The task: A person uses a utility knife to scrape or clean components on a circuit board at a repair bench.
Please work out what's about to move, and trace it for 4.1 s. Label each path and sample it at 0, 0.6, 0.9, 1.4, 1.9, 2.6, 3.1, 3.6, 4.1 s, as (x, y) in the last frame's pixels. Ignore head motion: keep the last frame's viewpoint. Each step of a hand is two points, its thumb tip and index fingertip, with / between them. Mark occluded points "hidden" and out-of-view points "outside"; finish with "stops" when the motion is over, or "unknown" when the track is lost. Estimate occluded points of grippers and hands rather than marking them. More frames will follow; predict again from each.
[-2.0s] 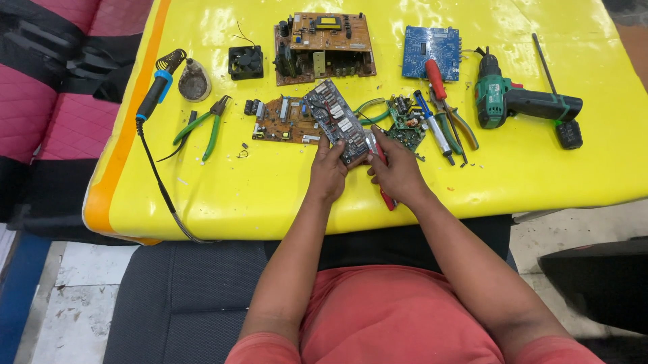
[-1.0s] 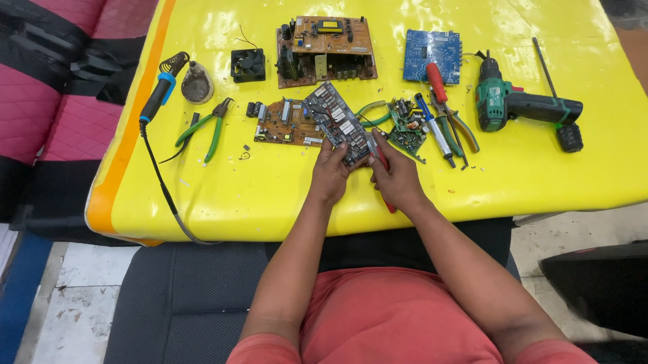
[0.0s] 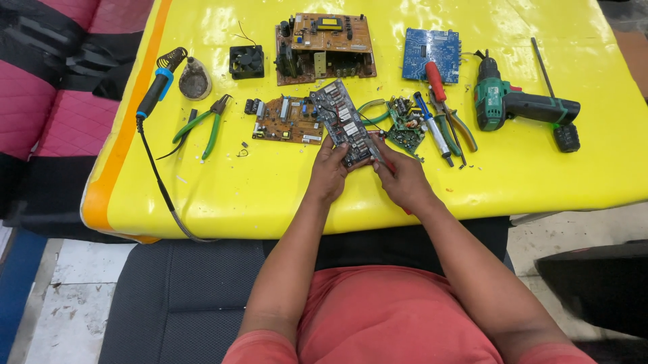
red utility knife: (390, 177) (391, 178) (399, 174) (422, 157) (422, 151) (407, 166) (413, 167) (412, 165) (437, 124)
right hand: (376, 165)/(372, 135) (380, 164)/(374, 137) (387, 168)/(380, 145) (385, 161)/(379, 150) (384, 158)/(378, 146) (381, 159)/(374, 142) (378, 164)/(374, 141) (379, 155)/(372, 141) (427, 120)/(423, 100)

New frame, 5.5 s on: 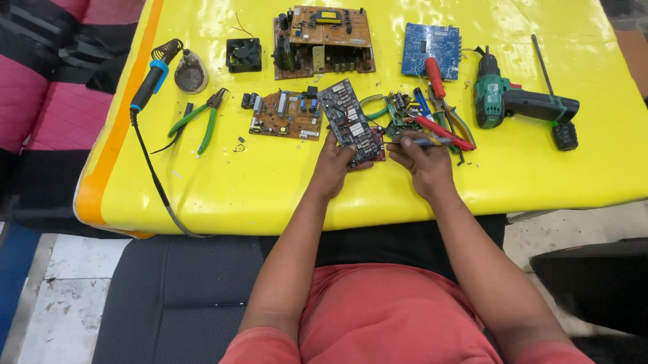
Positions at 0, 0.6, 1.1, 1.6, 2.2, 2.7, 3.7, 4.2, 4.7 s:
dark circuit board with white components: (348, 122) (349, 124) (342, 125) (346, 125) (345, 125) (349, 124) (358, 127) stops
blue-grey screwdriver with red cap: (421, 143) (398, 163) (387, 172) (394, 168) (397, 165) (407, 158) (415, 155) stops
left hand: (354, 146)/(349, 124) (354, 146)/(350, 128) (350, 146)/(345, 130) (351, 147)/(347, 130) (351, 146)/(346, 129) (354, 147)/(350, 129) (366, 161)/(355, 131) (365, 160)/(356, 132) (366, 161)/(359, 135)
right hand: (405, 140)/(405, 135) (376, 157)/(377, 149) (377, 164)/(367, 155) (379, 157)/(373, 148) (379, 160)/(376, 150) (388, 152)/(386, 143) (386, 153)/(393, 149) stops

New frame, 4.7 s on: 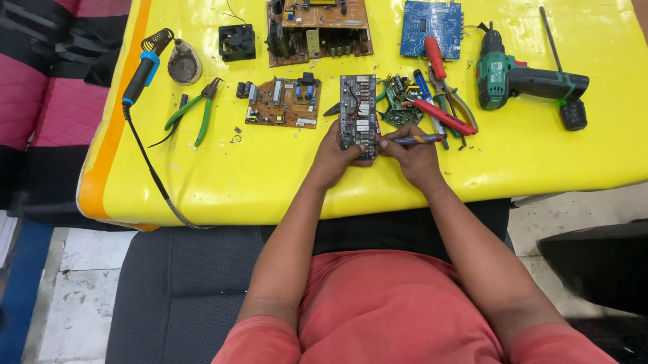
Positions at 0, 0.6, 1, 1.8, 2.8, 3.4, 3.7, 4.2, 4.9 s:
right hand: (382, 142)/(392, 137) (383, 141)/(392, 137) (382, 143)/(392, 139) (385, 139)/(393, 136) (381, 142)/(391, 137) (389, 133)/(396, 133) (388, 133)/(396, 133) (382, 139)/(392, 135) (398, 128)/(394, 126)

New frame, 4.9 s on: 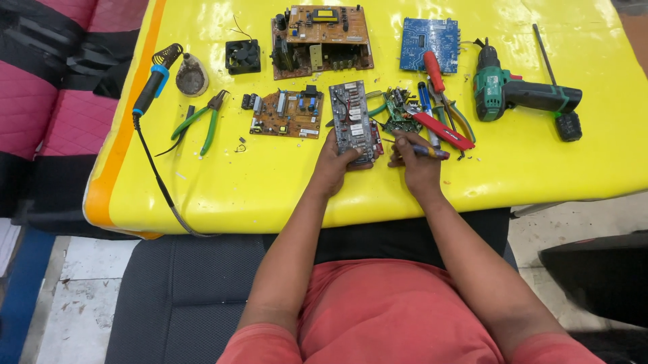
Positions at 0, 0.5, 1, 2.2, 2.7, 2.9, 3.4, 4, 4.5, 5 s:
blue-grey screwdriver with red cap: (418, 149) (395, 159) (398, 154) (405, 153) (404, 155) (402, 156) (398, 158) (400, 154) (410, 156) (395, 166)
right hand: (399, 138)/(394, 136) (375, 145)/(371, 147) (379, 146)/(376, 141) (385, 138)/(383, 145) (385, 148)/(383, 145) (385, 149)/(381, 144) (381, 149)/(385, 144) (379, 145)/(380, 143) (391, 146)/(388, 137) (376, 158)/(375, 147)

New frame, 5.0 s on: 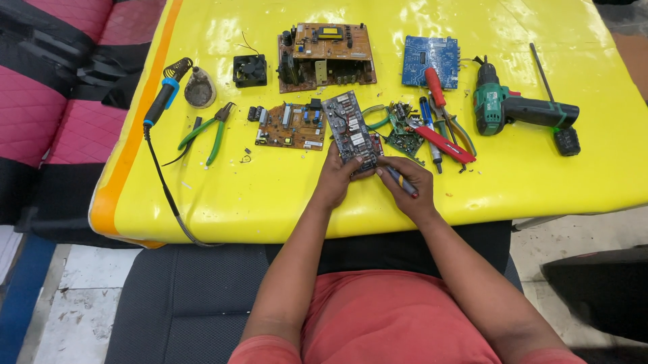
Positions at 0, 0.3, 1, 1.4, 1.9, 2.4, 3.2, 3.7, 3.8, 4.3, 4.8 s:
blue-grey screwdriver with red cap: (398, 178) (392, 183) (390, 183) (390, 184) (399, 178) (394, 184) (398, 184) (408, 171) (409, 171) (409, 169) (413, 168)

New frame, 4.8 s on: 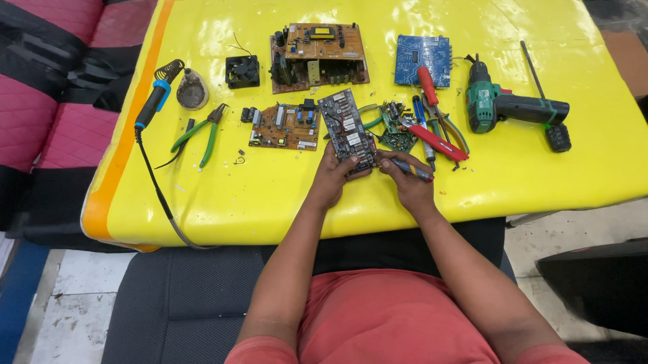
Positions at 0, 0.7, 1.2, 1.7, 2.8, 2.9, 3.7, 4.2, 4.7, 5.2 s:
blue-grey screwdriver with red cap: (406, 167) (405, 167) (402, 170) (399, 174) (400, 172) (400, 173) (404, 170) (406, 168) (392, 154) (381, 175)
right hand: (381, 161)/(382, 152) (379, 163)/(380, 155) (377, 163)/(378, 155) (374, 167)/(375, 160) (376, 163)/(378, 157) (375, 164)/(377, 157) (380, 165)/(381, 160) (381, 164)/(384, 160) (368, 151)/(371, 145) (358, 165)/(361, 161)

